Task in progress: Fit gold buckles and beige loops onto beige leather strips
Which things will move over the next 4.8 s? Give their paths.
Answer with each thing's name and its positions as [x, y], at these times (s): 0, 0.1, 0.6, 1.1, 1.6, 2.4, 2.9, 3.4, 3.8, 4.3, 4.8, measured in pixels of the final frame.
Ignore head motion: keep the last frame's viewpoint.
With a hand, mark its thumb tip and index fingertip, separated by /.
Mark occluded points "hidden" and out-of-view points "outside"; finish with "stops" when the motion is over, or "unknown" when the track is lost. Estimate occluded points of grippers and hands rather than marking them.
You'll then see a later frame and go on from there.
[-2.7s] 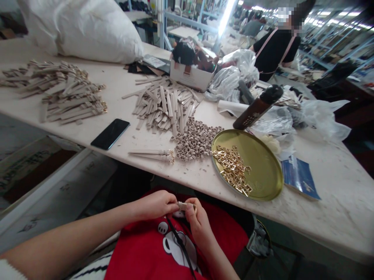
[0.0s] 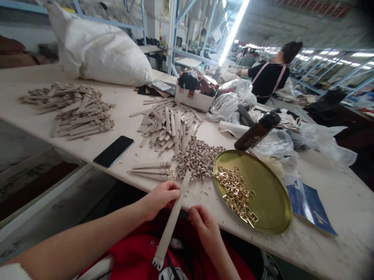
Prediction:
beige leather strip: [173, 218] [174, 214] [173, 208] [169, 212] [183, 200] [184, 207] [194, 202] [188, 199] [187, 195] [186, 198] [189, 195]
small beige loop: hidden hidden hidden [207, 180] [202, 197] [193, 203] [189, 200] hidden hidden hidden hidden
gold buckle: hidden hidden hidden hidden hidden hidden hidden hidden [211, 195] [195, 203] [203, 193]
left hand: [184, 195]/[181, 193] [184, 193]/[180, 192] [183, 191]/[181, 189] [180, 198]/[182, 193] [186, 202]/[185, 214] [183, 210]/[179, 218] [194, 197]/[195, 194] [191, 199]/[189, 209] [199, 197]/[193, 201] [196, 204]/[190, 207] [189, 198]/[184, 207]
right hand: [191, 211]/[189, 216] [200, 200]/[198, 201] [206, 180]/[205, 177] [207, 183]/[206, 178] [200, 201]/[203, 199] [193, 206]/[194, 201] [193, 204]/[193, 199] [224, 182]/[223, 183] [214, 196]/[213, 199] [197, 205]/[195, 209] [205, 192]/[206, 193]

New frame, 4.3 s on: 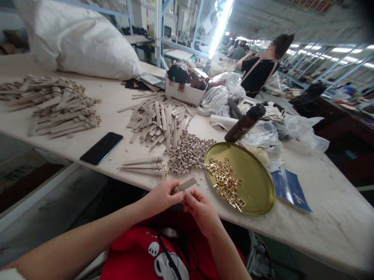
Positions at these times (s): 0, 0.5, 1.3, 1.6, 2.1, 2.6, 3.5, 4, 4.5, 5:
beige leather strip: [177, 189] [181, 187] [181, 194] [179, 201] [183, 201] [182, 199] [179, 209] [181, 207] [182, 205] [184, 191]
gold buckle: [185, 193] [193, 184] [190, 193] [178, 201] [180, 199] [179, 197] [176, 205] [177, 204] [177, 203] hidden
left hand: [186, 194]/[181, 198] [180, 190]/[176, 198] [180, 195]/[176, 204] [177, 205]/[173, 212] [184, 204]/[178, 212] [184, 202]/[176, 209] [181, 210]/[171, 215] [181, 209]/[175, 218] [181, 206]/[173, 216] [186, 191]/[183, 195]
right hand: [187, 194]/[186, 198] [196, 183]/[197, 184] [193, 192]/[194, 191] [183, 201]/[185, 199] [183, 203]/[183, 201] [184, 202]/[182, 201] [181, 211]/[180, 209] [181, 210]/[181, 208] [181, 207]/[182, 211] [191, 191]/[187, 189]

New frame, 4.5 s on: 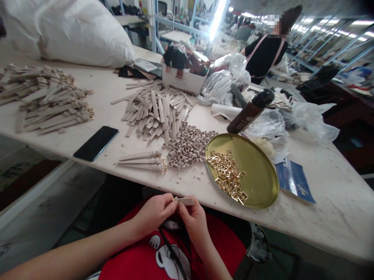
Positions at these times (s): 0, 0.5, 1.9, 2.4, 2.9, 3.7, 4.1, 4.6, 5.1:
beige leather strip: [181, 201] [183, 187] hidden hidden [192, 192] [182, 212] [180, 215] [183, 207] [182, 215]
gold buckle: [176, 199] hidden hidden hidden [203, 188] [196, 210] [194, 215] [196, 208] [193, 214]
left hand: [180, 202]/[172, 212] [185, 187]/[182, 191] unknown
right hand: [180, 204]/[181, 207] [190, 187]/[186, 184] unknown

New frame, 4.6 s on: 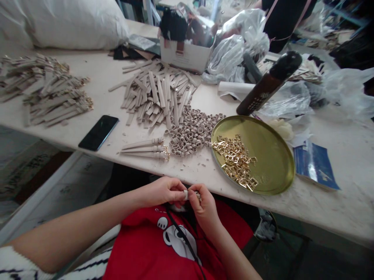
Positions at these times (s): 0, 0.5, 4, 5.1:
beige leather strip: [185, 194] [185, 202] hidden hidden
left hand: [189, 197]/[186, 198] [190, 205]/[180, 211] [139, 90]/[146, 88] [154, 147]/[165, 140]

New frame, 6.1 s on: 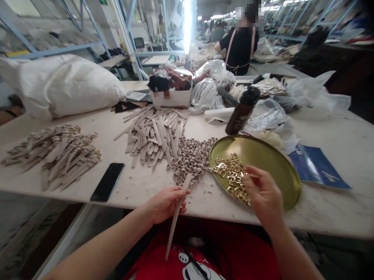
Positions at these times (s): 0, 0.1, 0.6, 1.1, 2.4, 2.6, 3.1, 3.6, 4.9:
beige leather strip: [178, 212] [177, 208] [179, 207] [177, 218] [193, 198] [197, 200] [189, 198] [192, 189] [179, 210]
small beige loop: hidden hidden hidden hidden [200, 191] [196, 199] hidden hidden hidden
left hand: [187, 191]/[189, 192] [191, 191]/[190, 193] [191, 191]/[192, 191] [188, 200]/[192, 198] [194, 199]/[196, 208] [196, 204]/[197, 211] [192, 201]/[194, 208] [194, 191]/[194, 198] [193, 199]/[189, 202]

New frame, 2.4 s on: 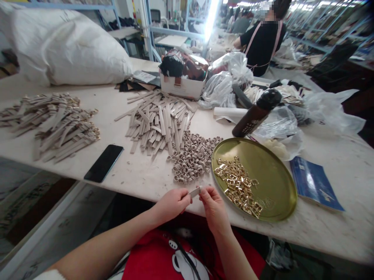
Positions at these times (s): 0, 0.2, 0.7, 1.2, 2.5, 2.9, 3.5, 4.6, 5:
beige leather strip: [191, 194] [195, 198] [188, 195] [192, 186] [177, 205] [176, 206] [181, 195] [187, 214] [189, 213]
small beige loop: [199, 189] [194, 197] hidden hidden hidden hidden hidden hidden hidden
gold buckle: hidden hidden hidden hidden [193, 199] [193, 198] [195, 196] [191, 214] [187, 208]
left hand: [192, 196]/[192, 205] [194, 202]/[194, 209] [191, 199]/[191, 205] [194, 188]/[192, 195] [194, 198]/[188, 199] [192, 197]/[188, 199] [194, 193]/[192, 196] [192, 216]/[188, 219] [191, 218]/[187, 220]
right hand: [202, 190]/[202, 191] [199, 200]/[198, 194] [218, 182]/[216, 179] [220, 170]/[218, 173] [190, 210]/[189, 210] [196, 207]/[196, 194] [195, 202]/[195, 186] [197, 209]/[194, 212] [193, 216]/[193, 220]

